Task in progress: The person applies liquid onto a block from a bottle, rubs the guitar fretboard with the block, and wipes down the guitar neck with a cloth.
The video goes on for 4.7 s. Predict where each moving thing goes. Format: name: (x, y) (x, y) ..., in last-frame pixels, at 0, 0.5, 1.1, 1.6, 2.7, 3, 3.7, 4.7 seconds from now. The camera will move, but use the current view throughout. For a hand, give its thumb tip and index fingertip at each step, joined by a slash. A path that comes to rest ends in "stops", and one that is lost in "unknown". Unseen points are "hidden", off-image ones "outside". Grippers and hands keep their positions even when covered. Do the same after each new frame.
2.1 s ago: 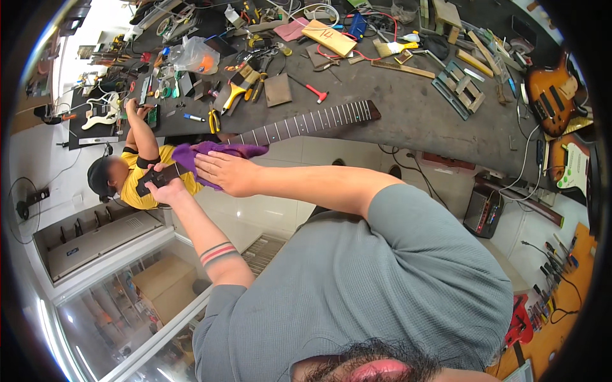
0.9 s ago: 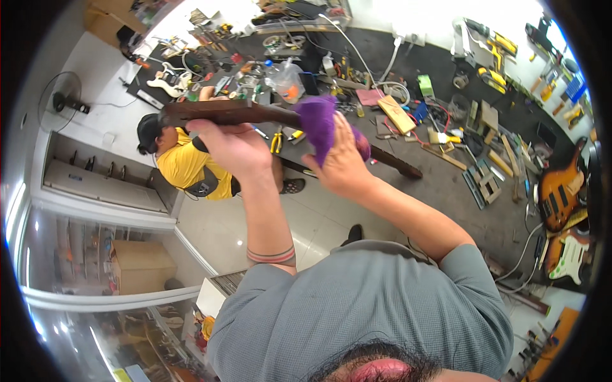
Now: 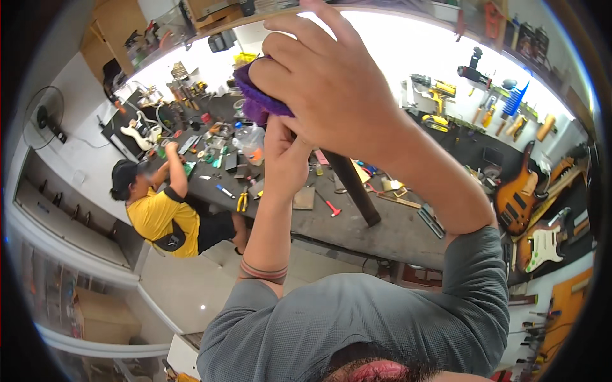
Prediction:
dark wooden guitar neck: (335, 159) (383, 137) (444, 124) (455, 150) (277, 229) (288, 245) (281, 260) (278, 258)
purple cloth: (256, 95) (424, 90) (497, 110) (500, 87) (406, 241) stops
left hand: (314, 122)/(305, 118) (395, 128)/(387, 87) (447, 161)/(444, 114) (454, 169)/(446, 115) (244, 221)/(253, 220) (240, 251)/(245, 249) (279, 252)/(257, 248) (249, 254)/(260, 245)
right hand: (284, 92)/(261, 55) (386, 116)/(392, 87) (460, 120)/(491, 94) (523, 49)/(513, 29) (391, 213)/(398, 203) (369, 204)/(361, 207) (372, 209)/(363, 217) (358, 243)/(344, 233)

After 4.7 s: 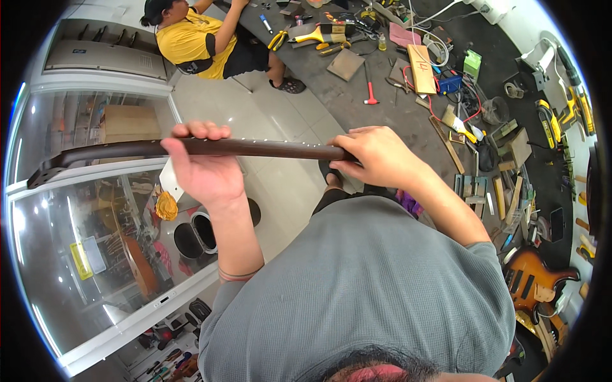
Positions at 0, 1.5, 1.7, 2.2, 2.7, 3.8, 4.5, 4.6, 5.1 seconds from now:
dark wooden guitar neck: (212, 147) (285, 134) (293, 135) (293, 141) (291, 146) (277, 104) (348, 55) (323, 49) (284, 34)
purple cloth: (409, 202) (430, 168) (416, 139) (386, 142) (376, 142) (445, 167) stops
left hand: (167, 141)/(187, 131) (255, 115)/(261, 115) (269, 119)/(270, 119) (273, 128)/(265, 130) (271, 133)/(266, 134) (247, 78)/(266, 82) (278, 210)/(273, 217) (273, 204)/(271, 211) (265, 173)/(266, 171)
right hand: (345, 165)/(338, 142) (453, 157)/(445, 157) (419, 146)/(421, 138) (376, 165)/(376, 142) (371, 169)/(364, 145) (375, 172)/(381, 133) (377, 146)/(384, 135) (356, 131)/(362, 122) (308, 87)/(313, 82)

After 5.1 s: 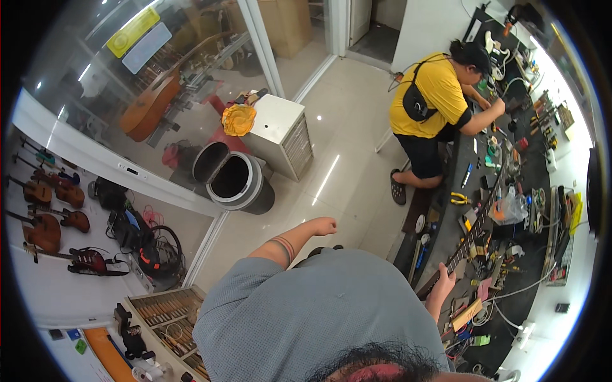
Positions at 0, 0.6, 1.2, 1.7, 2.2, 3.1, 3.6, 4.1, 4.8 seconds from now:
dark wooden guitar neck: (478, 226) (479, 203) (475, 214) (481, 202) (479, 218) outside outside outside outside
left hand: (334, 230)/(333, 227) (306, 237)/(301, 239) (316, 217)/(312, 217) (318, 221)/(316, 220) (341, 218)/(341, 215) outside outside outside/(376, 380) (373, 373)/(378, 369)
right hand: (442, 262)/(444, 261) (449, 243)/(451, 243) (449, 241)/(452, 244) (449, 239)/(458, 247) (441, 260)/(446, 265) outside unknown

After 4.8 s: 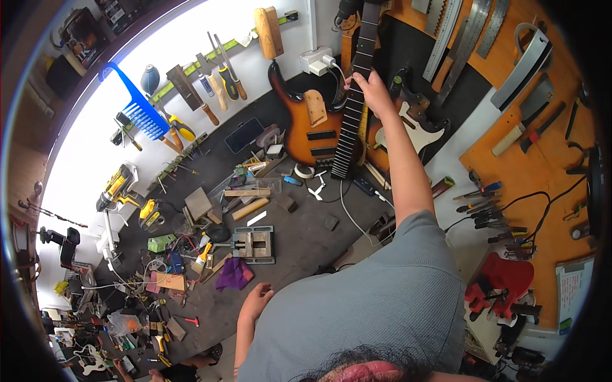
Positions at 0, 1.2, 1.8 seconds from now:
dark wooden guitar neck: (357, 93) (186, 292) (206, 371)
left hand: (273, 290)/(269, 283) (273, 300)/(263, 285) (225, 357)/(219, 352)
right hand: (354, 69)/(352, 72) (209, 319)/(214, 317) (269, 334)/(247, 323)

